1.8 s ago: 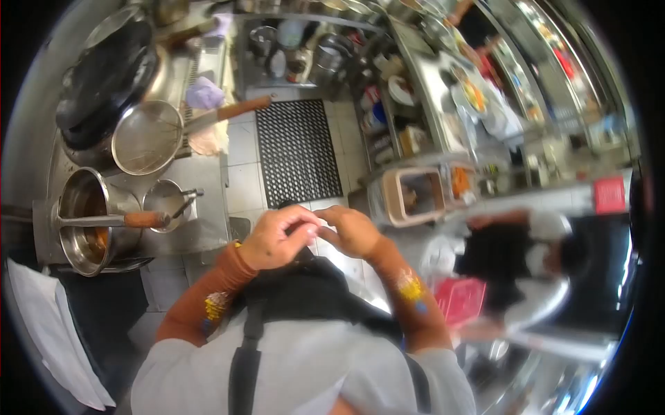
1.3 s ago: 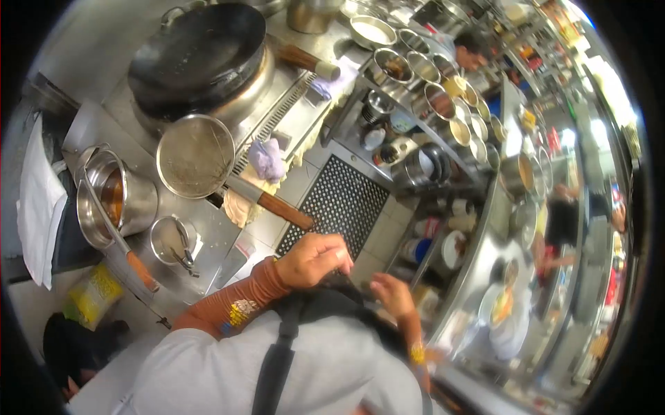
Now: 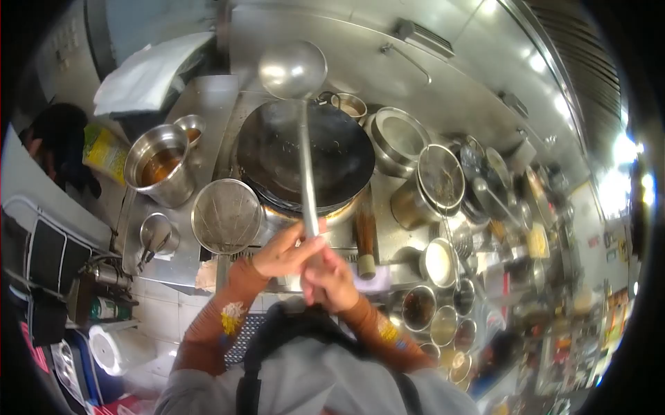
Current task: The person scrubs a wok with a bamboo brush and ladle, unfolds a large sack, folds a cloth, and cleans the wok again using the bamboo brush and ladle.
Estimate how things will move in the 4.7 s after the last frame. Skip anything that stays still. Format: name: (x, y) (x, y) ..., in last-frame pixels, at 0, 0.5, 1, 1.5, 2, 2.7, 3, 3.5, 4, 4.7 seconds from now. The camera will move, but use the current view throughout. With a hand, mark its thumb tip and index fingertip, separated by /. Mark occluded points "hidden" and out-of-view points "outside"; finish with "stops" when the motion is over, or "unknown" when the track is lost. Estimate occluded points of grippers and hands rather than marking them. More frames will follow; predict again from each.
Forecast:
steel ladle with wooden handle: (306, 161) (414, 132) (416, 142) (382, 187) (262, 148) (159, 180) (159, 180) (159, 180) (159, 180) hidden
lavender cloth: (255, 279) (255, 279) (255, 279) (257, 277) (259, 275) (255, 267) (281, 261) (334, 262) (361, 335) outside
left hand: (317, 241)/(321, 230) (303, 208)/(293, 209) (313, 207)/(306, 210) (310, 209)/(309, 205) (261, 288)/(245, 266) (261, 278)/(254, 257) (263, 238)/(300, 243) (330, 258)/(331, 243) (372, 342)/(379, 333) outside
right hand: (310, 267)/(305, 242) (409, 157)/(411, 151) (443, 153)/(440, 153) (422, 240)/(414, 225) (286, 231)/(285, 187) (327, 241)/(329, 227) (339, 266)/(338, 256) (348, 287)/(354, 270) (372, 352)/(381, 334) outside

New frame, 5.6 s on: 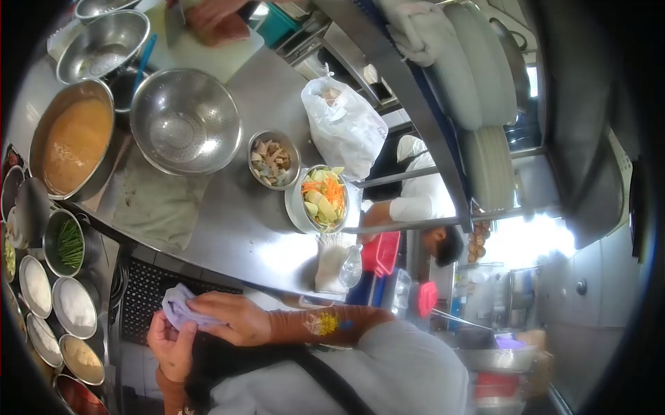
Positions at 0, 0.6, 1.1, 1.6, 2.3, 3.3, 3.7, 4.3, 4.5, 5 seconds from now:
lavender cloth: (185, 308) (132, 400) hidden hidden hidden hidden hidden outside hidden hidden
left hand: (189, 324)/(178, 308) outside unknown
right hand: (207, 335)/(192, 301) (160, 386)/(116, 366) unknown

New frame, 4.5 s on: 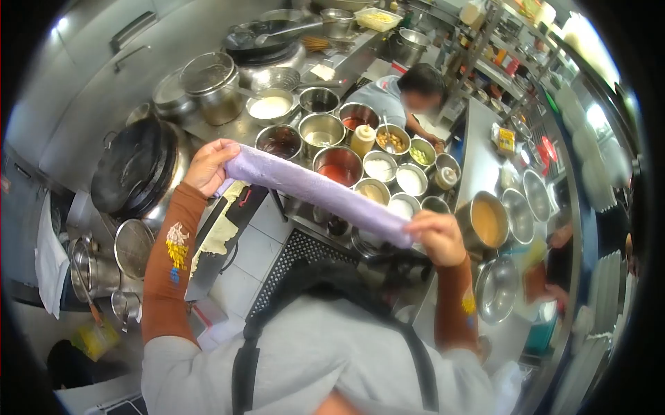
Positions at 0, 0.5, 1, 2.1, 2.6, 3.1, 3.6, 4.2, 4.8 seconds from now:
lavender cloth: (317, 194) (292, 209) (300, 199) (307, 211) (222, 195) (195, 219) (161, 200) (123, 186) (123, 188)
left hand: (234, 148)/(237, 145) (268, 144)/(267, 138) (258, 123)/(257, 118) (296, 181)/(304, 174) (193, 170)/(198, 163) (163, 210)/(167, 207) (141, 194)/(145, 191) (120, 169)/(126, 165) (123, 192)/(117, 179)
right hand: (419, 235)/(406, 229) (354, 278)/(335, 270) (333, 270)/(316, 267) (317, 189)/(324, 184) (262, 220)/(259, 206) (228, 211)/(223, 205) (189, 165)/(186, 160) (143, 208)/(138, 219) (116, 172)/(107, 165)

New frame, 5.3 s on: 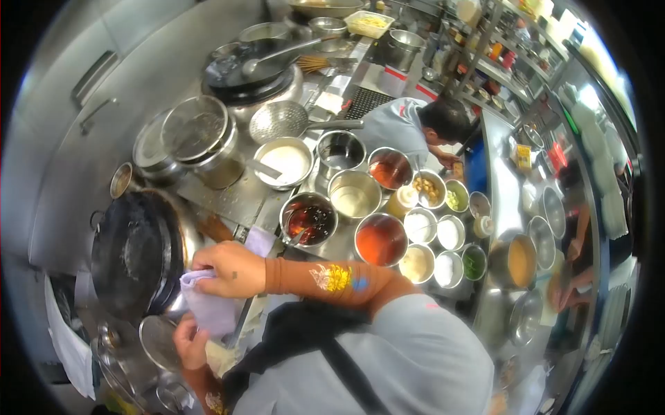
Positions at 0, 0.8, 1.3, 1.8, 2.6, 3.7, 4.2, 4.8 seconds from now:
large black wok: (129, 254) (129, 254) (129, 254) (129, 254) (129, 254) (120, 266) (124, 267) (119, 272)
lavender cloth: (210, 303) (206, 345) (171, 348) (148, 313) (150, 306) (151, 304) (149, 308) (145, 312)
bamboo wok brush: (216, 229) (216, 229) (216, 229) (216, 229) (166, 229) (130, 284) (126, 246) (141, 250)
left hand: (205, 335)/(193, 312) (199, 350)/(199, 331) (185, 356)/(175, 342) (139, 309)/(142, 303) (142, 301)/(147, 295) (148, 300)/(153, 296) (145, 302)/(149, 298) (144, 307)/(148, 306)
right hand: (203, 288)/(202, 276) (193, 344)/(192, 341) (156, 340)/(157, 336) (146, 303)/(148, 303) (185, 240)/(182, 222) (130, 291)/(127, 284) (120, 262)/(122, 252) (125, 246)/(122, 237)

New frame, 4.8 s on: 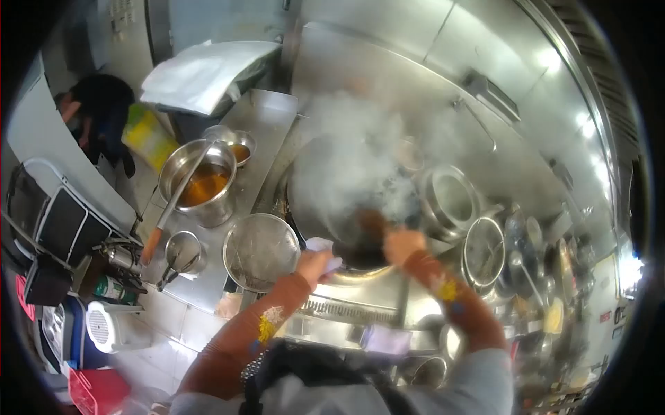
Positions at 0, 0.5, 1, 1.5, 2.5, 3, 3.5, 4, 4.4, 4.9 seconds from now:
large black wok: (353, 202) (353, 207) (350, 209) (353, 209) (368, 202) (362, 204) (357, 207) stops
lavender cloth: (322, 253) (328, 257) (328, 256) (309, 254) (308, 280) (335, 260) (300, 290) (276, 314) (275, 311) (275, 323)
bamboo wok brush: (376, 225) (399, 199) (395, 205) (396, 233) (452, 232) (338, 215) (350, 223) (404, 192) (399, 221) (389, 310)
left hand: (330, 254)/(332, 259) (335, 256)/(339, 260) (335, 255)/(337, 261) (316, 250)/(316, 251) (317, 291)/(311, 270) (342, 258)/(341, 260) (303, 283)/(304, 281) (277, 312)/(266, 303) (287, 326)/(285, 308) (211, 262)/(198, 233)
right hand: (393, 219)/(396, 209) (393, 216)/(402, 207) (389, 208)/(394, 199) (402, 274)/(412, 259) (466, 256)/(465, 249) (360, 243)/(359, 229) (385, 244)/(380, 223) (401, 205)/(408, 200) (406, 242)/(410, 227) (388, 333)/(400, 328)

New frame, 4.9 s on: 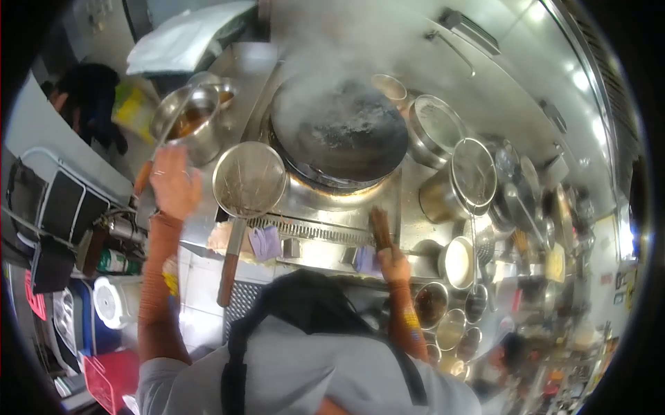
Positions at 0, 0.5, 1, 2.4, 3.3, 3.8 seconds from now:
steel ladle with wooden handle: (169, 130) (175, 123) (134, 107) (224, 134) (311, 128) (377, 165)
bamboo wok brush: (381, 231) (347, 128) (310, 130) hidden hidden hidden
left hand: (196, 176)/(183, 146) (160, 168)/(152, 160) (168, 186)/(167, 185) (239, 171)/(246, 161) (246, 250)/(245, 239) (346, 285)/(346, 281)
right hand: (382, 253)/(395, 250) (370, 176)/(380, 148) (339, 147)/(341, 135) (251, 219)/(244, 168) (355, 160)/(330, 149) (386, 222)/(388, 195)

